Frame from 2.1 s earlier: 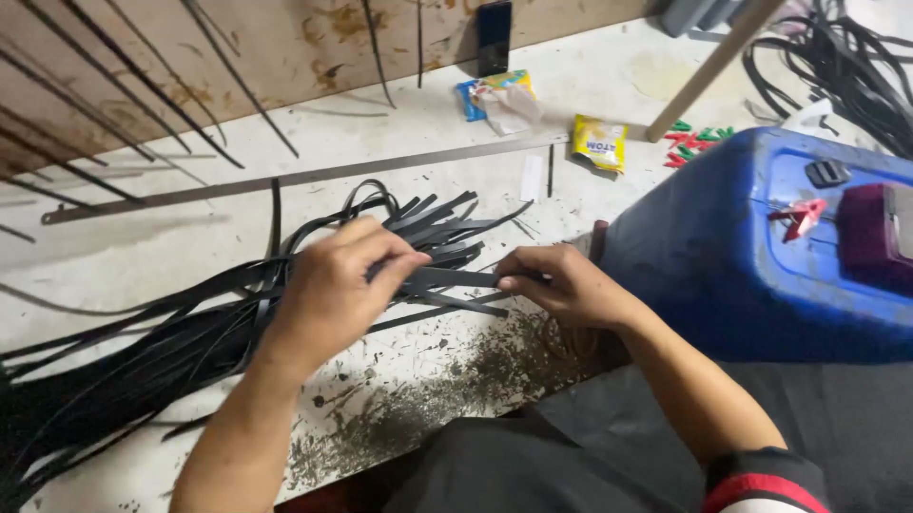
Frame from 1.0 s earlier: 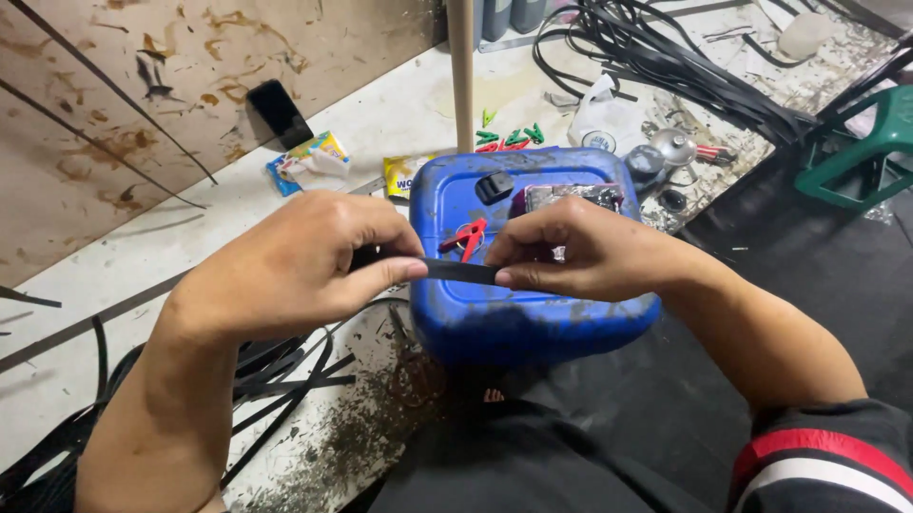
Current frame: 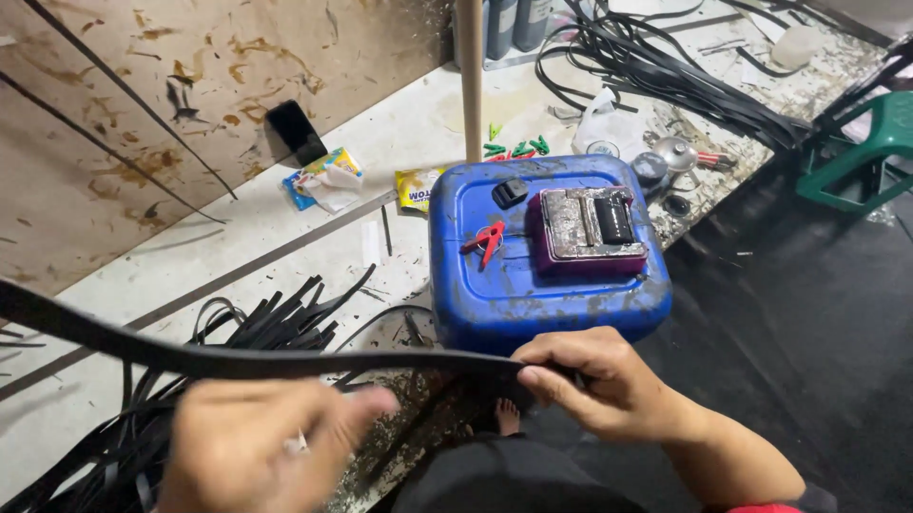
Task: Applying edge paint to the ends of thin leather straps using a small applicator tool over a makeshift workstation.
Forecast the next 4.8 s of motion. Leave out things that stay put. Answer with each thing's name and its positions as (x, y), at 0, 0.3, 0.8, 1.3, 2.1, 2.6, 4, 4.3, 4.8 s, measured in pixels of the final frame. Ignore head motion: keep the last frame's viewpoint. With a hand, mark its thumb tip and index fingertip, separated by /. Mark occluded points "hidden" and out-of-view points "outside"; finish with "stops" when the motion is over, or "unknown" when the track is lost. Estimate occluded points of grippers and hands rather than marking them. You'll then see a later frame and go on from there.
black leather strap: (285, 365) (452, 385) (424, 352) (518, 310) (591, 200) (636, 194) (620, 184) (590, 208) (558, 217)
left hand: (392, 406)/(320, 453) (408, 381)/(399, 376) (327, 340)/(325, 339) (471, 339)/(507, 277) (561, 195)/(536, 196) (577, 182)/(583, 204) (585, 205)/(589, 220) (558, 218)/(547, 217) (522, 229)/(521, 221)
right hand: (523, 374)/(511, 374) (501, 395)/(488, 397) (523, 372)/(519, 380) (598, 332)/(598, 324) (623, 219)/(620, 213) (613, 205)/(614, 201) (618, 203)/(617, 208) (605, 213)/(604, 214) (597, 215)/(597, 212)

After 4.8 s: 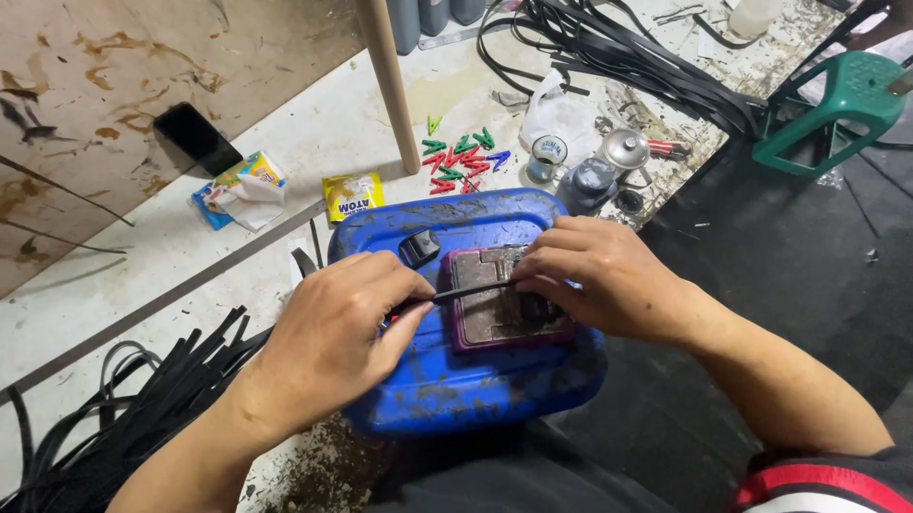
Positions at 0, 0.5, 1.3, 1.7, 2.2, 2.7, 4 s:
black leather strap: (471, 289) (497, 283) (529, 277) (526, 280) (528, 282) (539, 285) (548, 287)
left hand: (427, 310)/(425, 301) (457, 292)/(452, 294) (505, 285)/(509, 287) (505, 287)/(509, 292) (509, 290)/(506, 297) stops
right hand: (518, 283)/(519, 277) (544, 278)/(551, 279) (550, 269)/(553, 274) (546, 277)/(547, 284) (548, 282)/(548, 286) (566, 283)/(569, 286) (584, 286)/(587, 288)

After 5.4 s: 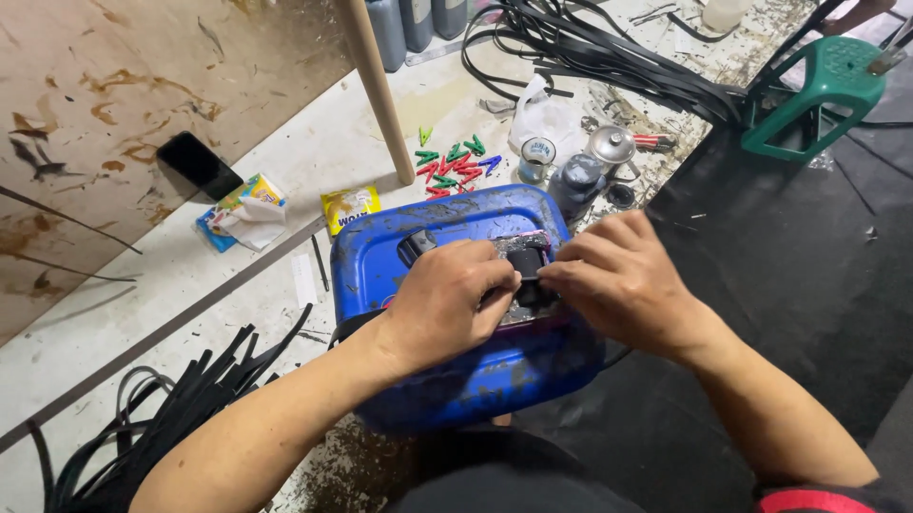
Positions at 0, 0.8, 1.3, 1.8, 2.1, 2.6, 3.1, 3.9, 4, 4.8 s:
black leather strap: (528, 278) (528, 280) (527, 282) (537, 280) (523, 281) (538, 282) (545, 282) (548, 280) (535, 280) (529, 282)
right hand: (544, 274)/(548, 279) (542, 275)/(548, 279) (539, 276)/(545, 282) (561, 275)/(569, 280) (534, 276)/(542, 281) (561, 276)/(570, 282) (580, 279)/(588, 281) (581, 277)/(588, 276) (555, 277)/(563, 278) (541, 279)/(550, 277)

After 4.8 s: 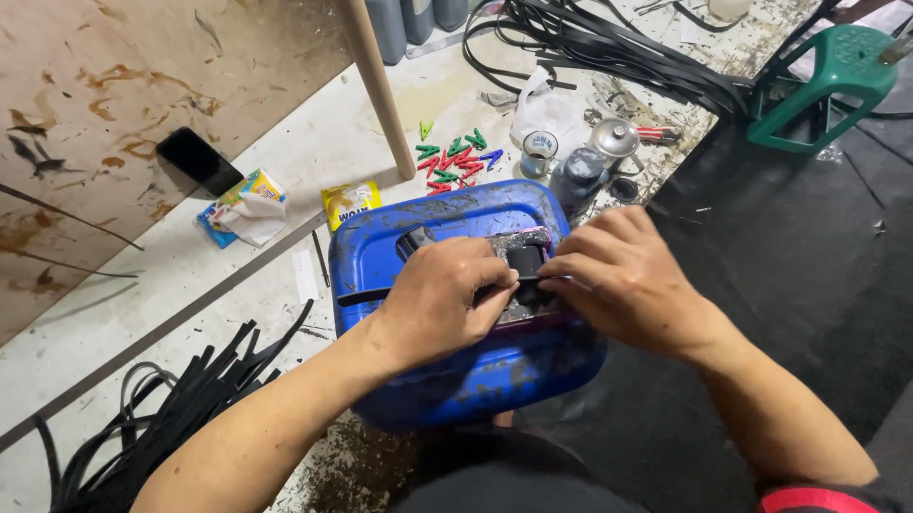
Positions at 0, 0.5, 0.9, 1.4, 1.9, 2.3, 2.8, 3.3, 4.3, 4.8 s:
black leather strap: (528, 278) (529, 278) (532, 278) (542, 276) (571, 271) (602, 267) (631, 266) (627, 261) (667, 316) (569, 428)
left hand: (509, 283)/(505, 289) (511, 285)/(506, 290) (509, 286)/(504, 293) (492, 289)/(489, 294) (511, 286)/(507, 292) (531, 286)/(530, 288) (547, 286)/(554, 278) (559, 269)/(572, 266) (589, 296)/(596, 288) (528, 400)/(521, 417)
right hand: (540, 275)/(549, 273) (544, 274)/(552, 276) (552, 270)/(563, 277) (580, 268)/(582, 273) (610, 261)/(610, 268) (639, 259)/(641, 269) (670, 259)/(681, 274) (675, 235)/(714, 276) (701, 326)/(747, 356) (595, 461)/(609, 466)

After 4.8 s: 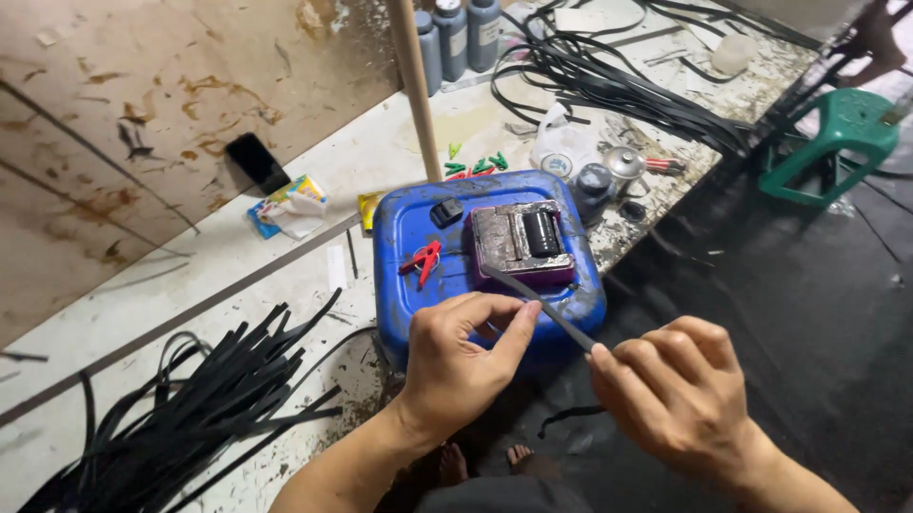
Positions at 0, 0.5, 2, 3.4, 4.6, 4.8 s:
black leather strap: (568, 328) (563, 421) outside outside outside outside
left hand: (536, 305)/(529, 320) (536, 411)/(545, 429) outside outside outside outside
right hand: (588, 353)/(600, 361) (584, 440)/(604, 451) outside outside outside outside

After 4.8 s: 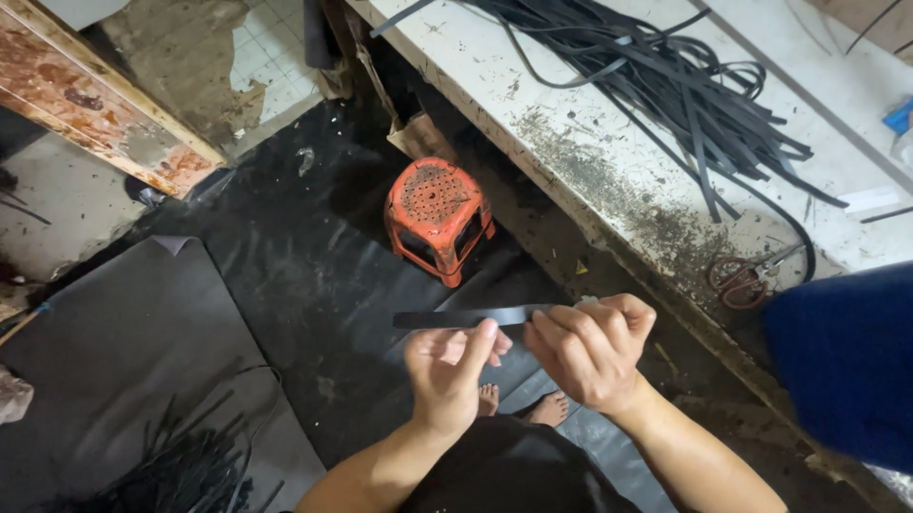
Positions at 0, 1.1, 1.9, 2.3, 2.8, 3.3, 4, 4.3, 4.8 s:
black leather strap: (502, 315) (476, 315) (481, 324) (474, 319) (446, 305) (466, 249) (319, 216) (224, 210) (142, 255)
left hand: (492, 323)/(504, 348) (492, 318)/(506, 335) (457, 340)/(461, 351) (387, 372)/(380, 397) (343, 387)/(352, 399) (354, 389)/(362, 384) (318, 353)/(327, 357) (243, 215)/(211, 226) (118, 262)/(112, 270)
right hand: (524, 318)/(540, 320) (512, 306)/(526, 307) (558, 301)/(538, 318) (559, 261)/(559, 275) (523, 244)/(525, 248) (517, 178)/(520, 166) (324, 186)/(319, 159) (277, 253)/(252, 200) (225, 311)/(195, 279)

